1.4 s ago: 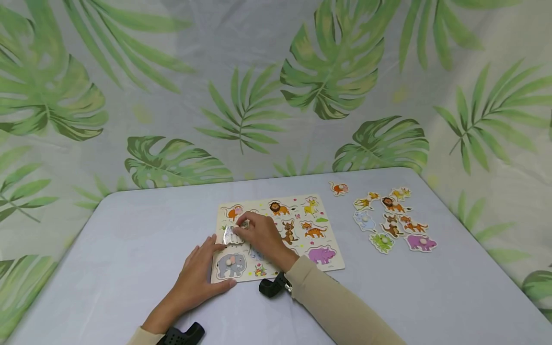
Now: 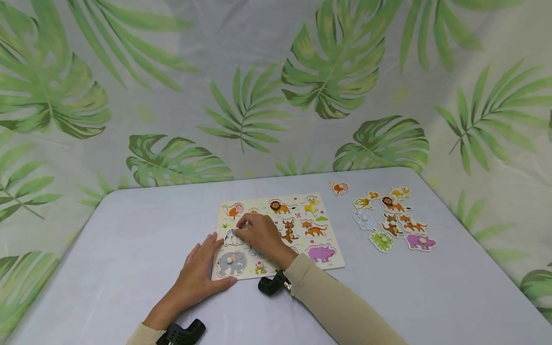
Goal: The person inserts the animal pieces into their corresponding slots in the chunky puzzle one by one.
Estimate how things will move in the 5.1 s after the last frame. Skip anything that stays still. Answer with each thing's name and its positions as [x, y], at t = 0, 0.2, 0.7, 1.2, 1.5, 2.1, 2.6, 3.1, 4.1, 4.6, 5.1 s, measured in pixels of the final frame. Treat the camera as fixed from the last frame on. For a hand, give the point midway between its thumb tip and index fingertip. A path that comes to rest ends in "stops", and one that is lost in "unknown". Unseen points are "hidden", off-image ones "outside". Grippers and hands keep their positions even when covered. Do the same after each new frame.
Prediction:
right hand: [240, 229] [240, 229] [240, 230] [239, 225] [240, 223] [243, 221] [241, 217] [260, 199] [314, 170] [329, 165] [341, 172]

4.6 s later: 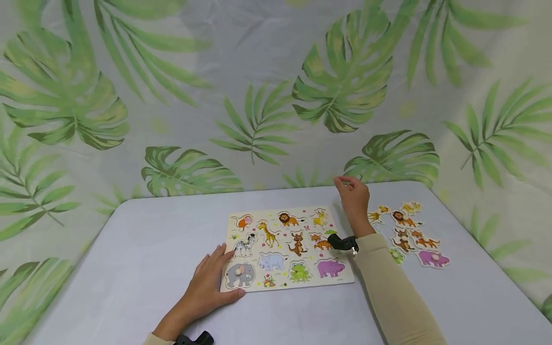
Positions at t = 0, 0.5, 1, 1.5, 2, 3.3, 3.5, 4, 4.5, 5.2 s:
orange monkey puzzle piece: [348, 202] [348, 202] [348, 202] [347, 201] [347, 201] [345, 198] [343, 195] [333, 188] [316, 189] [296, 195]
right hand: [338, 178] [350, 185] [353, 193] [353, 196] [352, 196] [351, 194] [348, 190] [338, 185] [321, 186] [301, 191]

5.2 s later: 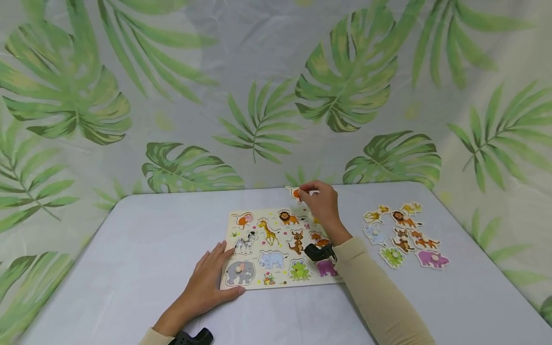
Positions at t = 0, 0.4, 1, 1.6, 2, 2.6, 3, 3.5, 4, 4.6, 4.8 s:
orange monkey puzzle piece: [298, 194] [287, 192] [262, 194] [247, 197] [242, 204] [241, 214] [241, 216] stops
right hand: [302, 190] [292, 187] [269, 191] [253, 192] [249, 199] [247, 208] [247, 210] [249, 212] stops

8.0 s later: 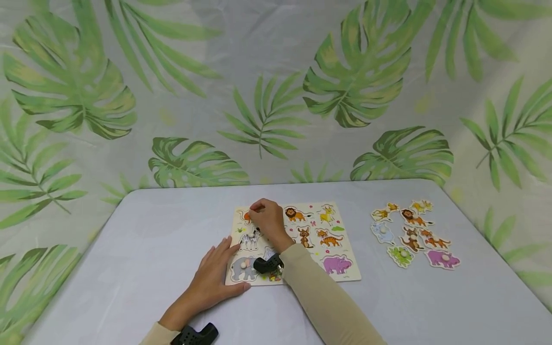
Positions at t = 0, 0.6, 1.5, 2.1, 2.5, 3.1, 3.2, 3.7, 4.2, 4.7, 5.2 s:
right hand: [254, 210] [255, 208] [285, 200] [312, 193] [325, 190] [343, 189] [345, 189] [361, 190] [379, 192] [387, 199] [390, 206]

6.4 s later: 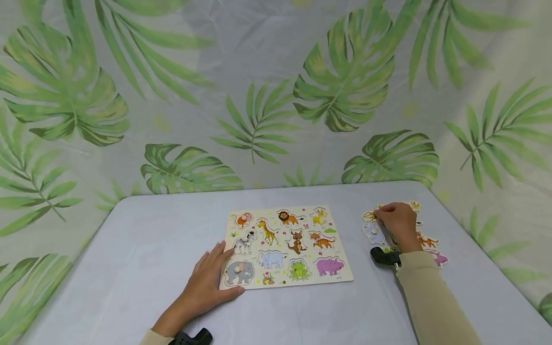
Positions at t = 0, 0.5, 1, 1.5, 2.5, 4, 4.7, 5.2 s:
yellow giraffe puzzle piece: [373, 216] [372, 215] [369, 212] [360, 211] [333, 213] [299, 217] [279, 224] [270, 226]
right hand: [380, 212] [380, 210] [377, 207] [367, 204] [339, 207] [306, 211] [287, 216] [277, 219]

